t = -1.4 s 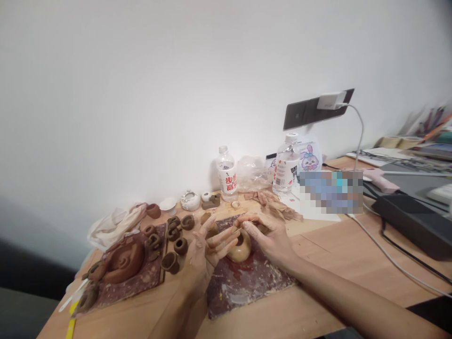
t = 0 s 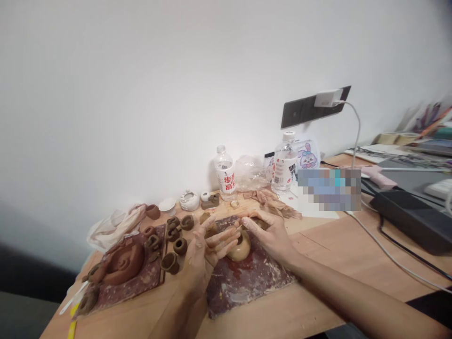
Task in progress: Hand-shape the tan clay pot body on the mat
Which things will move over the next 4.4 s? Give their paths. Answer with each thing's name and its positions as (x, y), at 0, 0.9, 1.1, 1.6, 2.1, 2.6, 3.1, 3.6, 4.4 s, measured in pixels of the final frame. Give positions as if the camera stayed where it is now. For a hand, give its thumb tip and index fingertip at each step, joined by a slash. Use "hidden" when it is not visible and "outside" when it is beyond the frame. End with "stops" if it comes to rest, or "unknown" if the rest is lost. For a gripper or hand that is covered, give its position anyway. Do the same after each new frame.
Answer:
left hand: (197, 229)/(213, 211) (199, 229)/(212, 210) (198, 228)/(212, 209) (199, 227)/(216, 214) (205, 229)/(223, 231) (204, 229)/(221, 230) (207, 230)/(225, 232) (206, 232)/(220, 230) (219, 238)/(237, 243)

